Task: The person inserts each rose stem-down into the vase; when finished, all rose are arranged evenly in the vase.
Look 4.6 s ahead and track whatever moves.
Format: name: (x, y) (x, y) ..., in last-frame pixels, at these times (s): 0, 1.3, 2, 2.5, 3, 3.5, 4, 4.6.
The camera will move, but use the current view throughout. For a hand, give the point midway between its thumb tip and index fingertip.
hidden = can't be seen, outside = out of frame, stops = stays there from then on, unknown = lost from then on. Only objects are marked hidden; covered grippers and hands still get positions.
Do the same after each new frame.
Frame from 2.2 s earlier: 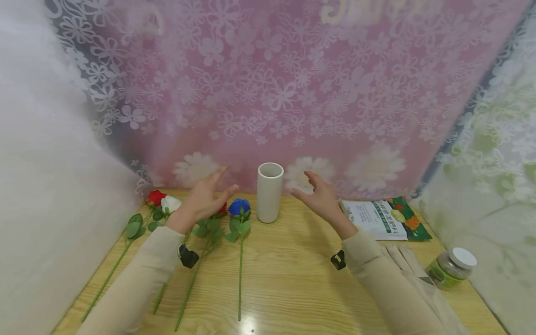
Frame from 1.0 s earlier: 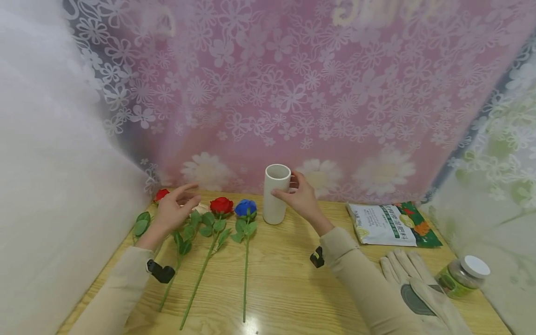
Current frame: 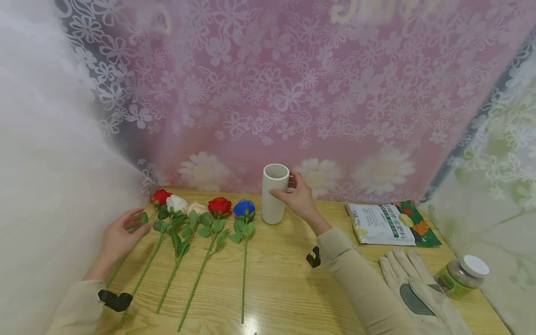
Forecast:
red rose: (144, 220) (136, 238) (135, 225) (145, 212) (158, 195) (171, 181) (182, 166) (197, 145)
left hand: (154, 215) (142, 236) (143, 221) (150, 208) (172, 197) (181, 182) (194, 170) (208, 143)

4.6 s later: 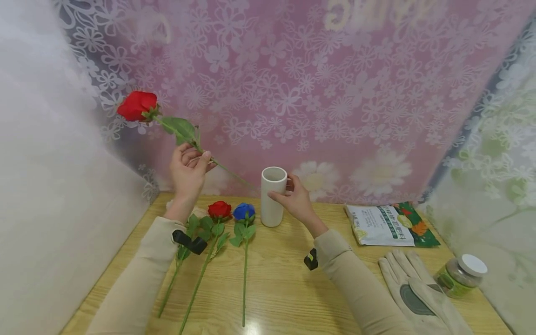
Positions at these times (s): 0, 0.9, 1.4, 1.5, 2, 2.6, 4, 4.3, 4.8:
red rose: (197, 149) (225, 141) (239, 145) (244, 145) (261, 152) (266, 162) stops
left hand: (207, 147) (236, 142) (252, 147) (256, 148) (270, 156) (270, 169) (192, 196) (178, 209) (163, 226)

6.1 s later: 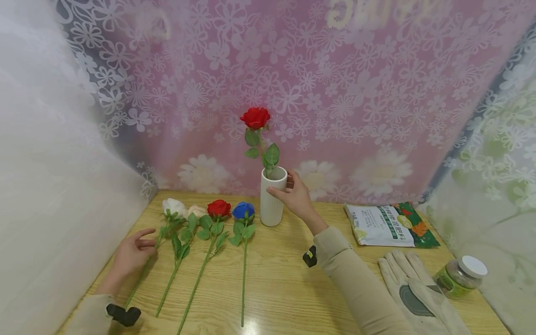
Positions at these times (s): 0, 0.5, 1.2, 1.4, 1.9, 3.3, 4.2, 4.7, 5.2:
white rose: (157, 245) (156, 232) (169, 201) (171, 193) (171, 170) (211, 139) (245, 148) (259, 154) (272, 161)
left hand: (162, 238) (163, 225) (177, 196) (182, 190) (181, 166) (217, 131) (252, 143) (265, 150) (277, 157)

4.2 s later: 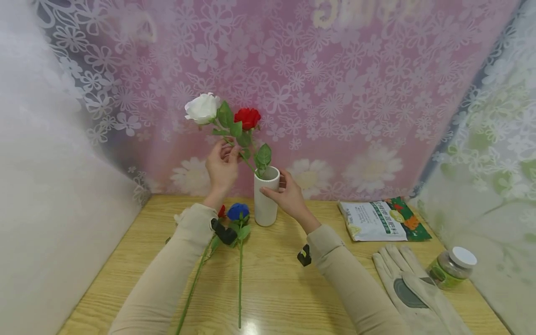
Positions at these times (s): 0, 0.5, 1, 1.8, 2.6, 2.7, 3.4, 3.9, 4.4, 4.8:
white rose: (236, 149) (251, 154) (264, 161) (268, 166) stops
peach rose: (177, 223) (177, 223) (177, 223) (177, 223) (177, 223) (177, 223) (177, 223) (172, 257) (168, 254) (161, 244)
left hand: (243, 144) (257, 151) (269, 157) (253, 161) (204, 196) (202, 200) (184, 229) (183, 242) (178, 241) (167, 225)

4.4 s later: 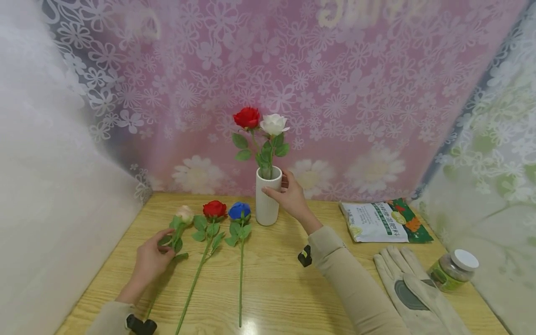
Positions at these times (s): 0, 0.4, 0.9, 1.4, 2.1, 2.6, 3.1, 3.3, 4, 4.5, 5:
peach rose: (172, 253) (165, 243) (166, 234) (161, 226) (168, 202) (190, 171) (197, 147) (201, 147) (230, 145) (240, 150) (251, 152)
left hand: (179, 239) (169, 223) (167, 220) (164, 214) (175, 191) (188, 161) (196, 139) (199, 136) (229, 135) (239, 137) (249, 142)

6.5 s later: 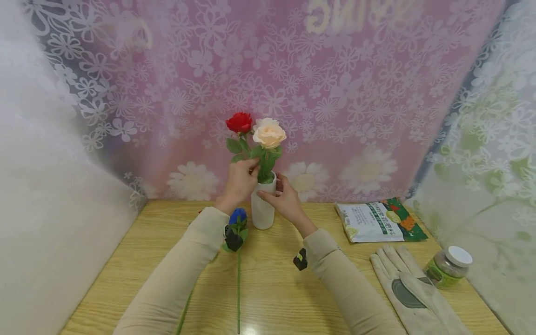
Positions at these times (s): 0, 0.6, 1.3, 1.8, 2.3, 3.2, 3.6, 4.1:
peach rose: (260, 168) (261, 170) (268, 177) stops
red rose: (188, 300) (188, 300) (188, 300) (188, 300) (188, 300) (188, 300) (199, 266) (198, 262)
left hand: (267, 163) (266, 167) (260, 171) (224, 185) (207, 217) (204, 253) (207, 258) (205, 250)

